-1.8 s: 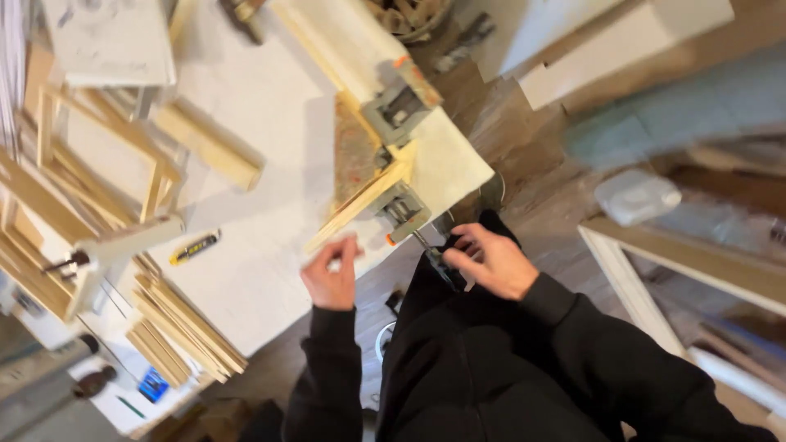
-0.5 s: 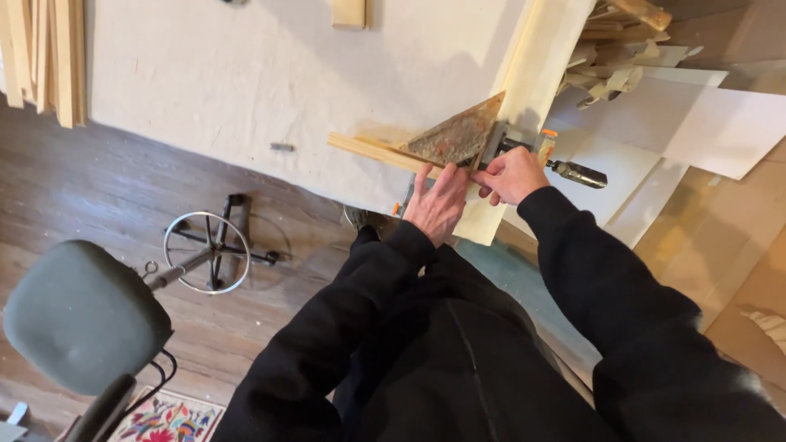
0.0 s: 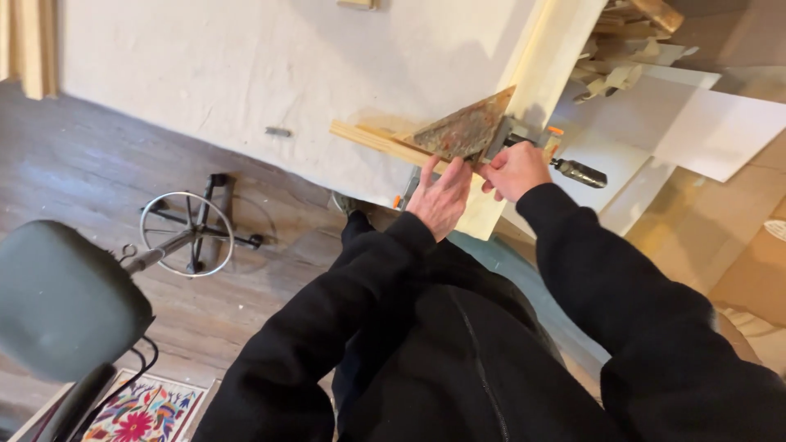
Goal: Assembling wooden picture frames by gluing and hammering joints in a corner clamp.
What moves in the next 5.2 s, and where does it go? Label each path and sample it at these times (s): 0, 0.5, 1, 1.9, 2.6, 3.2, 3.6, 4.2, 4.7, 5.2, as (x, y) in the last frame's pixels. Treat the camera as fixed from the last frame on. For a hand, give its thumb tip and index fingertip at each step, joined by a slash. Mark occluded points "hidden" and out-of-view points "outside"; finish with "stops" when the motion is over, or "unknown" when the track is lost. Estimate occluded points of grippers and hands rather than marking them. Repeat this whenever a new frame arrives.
small gray strip of nails: (279, 131) (279, 131) (279, 131) (279, 131) (288, 161) (281, 207) (275, 206) (276, 224) (243, 118) (231, 130)
tiny metal nail: hidden hidden hidden hidden hidden hidden hidden hidden (296, 200) (269, 208)
black clamp screw handle: hidden hidden hidden (399, 250) (330, 263) stops
black clamp screw handle: (581, 173) (581, 173) (581, 173) (565, 176) (554, 173) stops
left hand: (458, 198)/(463, 172) (458, 200)/(458, 174) (437, 231)/(439, 213) (410, 250)/(399, 256) (278, 168)/(276, 156) (245, 224)/(260, 197) (243, 220)/(260, 196) (249, 220)/(271, 204) (254, 134)/(255, 126) (241, 223)/(224, 204)
right hand: (475, 166)/(487, 181) (474, 162)/(487, 175) (554, 187)/(556, 194) (547, 182)/(560, 181) (308, 214)/(299, 193) (254, 232)/(239, 209) (255, 228)/(241, 208) (278, 228)/(279, 220) (304, 194)/(298, 204) (305, 203)/(303, 217)

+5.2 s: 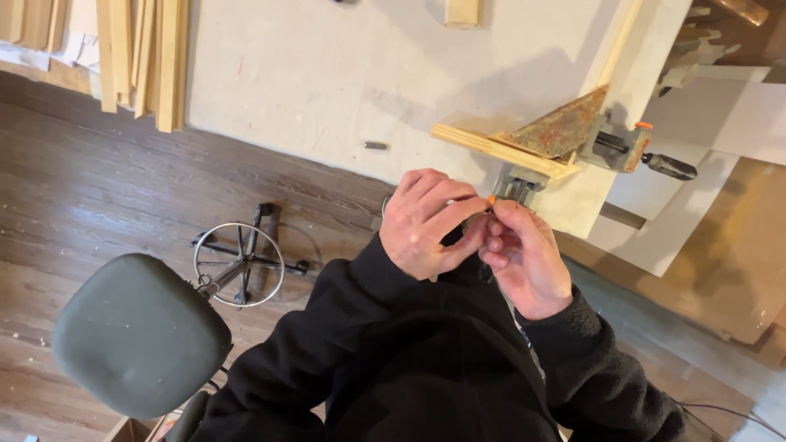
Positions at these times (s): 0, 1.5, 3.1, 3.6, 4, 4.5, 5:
wooden-handled hammer: (742, 10) hidden hidden (769, 132) (609, 232) (598, 222) (609, 227)
tiny metal nail: (489, 210) (498, 243) hidden hidden hidden hidden hidden
left hand: (479, 224)/(483, 204) (470, 252)/(470, 247) (582, 175)/(586, 167) (577, 177)/(580, 171) (575, 176)/(577, 171) (569, 178)/(574, 174) (568, 180)/(570, 174)
right hand: (503, 206)/(500, 220) (514, 248)/(508, 253) unknown

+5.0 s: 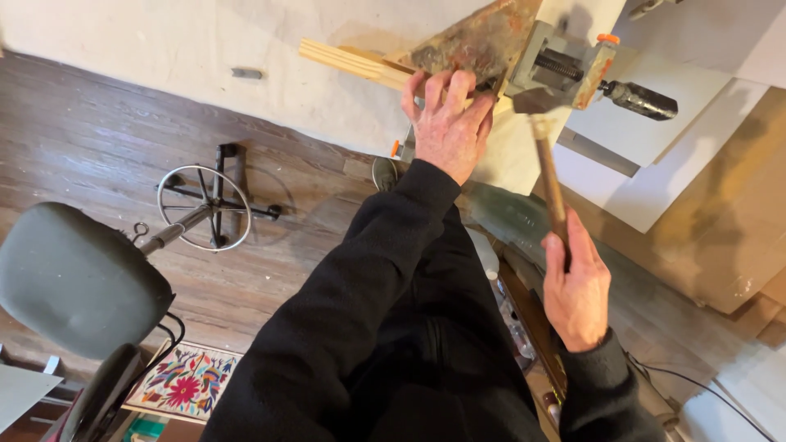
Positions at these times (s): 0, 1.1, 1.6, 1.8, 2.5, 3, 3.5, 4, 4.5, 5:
wooden-handled hammer: (548, 169) (582, 166) (550, 166) (580, 159) (590, 157) outside outside stops
black clamp screw handle: (641, 101) (641, 101) (641, 101) (641, 101) (641, 101) (641, 101) (641, 101) (637, 82) (648, 99) (664, 93)
left hand: (489, 109)/(488, 101) (482, 106)/(501, 12) (480, 103)/(503, 5) (480, 102)/(502, 8) (479, 107)/(504, 5) (446, 176)/(418, 136) (447, 199)/(427, 206) (446, 210)/(425, 228) (433, 212)/(422, 211) (411, 195)/(437, 217)
right hand: (555, 237)/(570, 202) (550, 248)/(554, 253) (535, 235)/(547, 238) (550, 238)/(559, 242) (562, 239)/(561, 240) outside (644, 61)/(643, 54) (623, 87)/(642, 73) (660, 81)/(641, 112) (654, 100)/(676, 81)

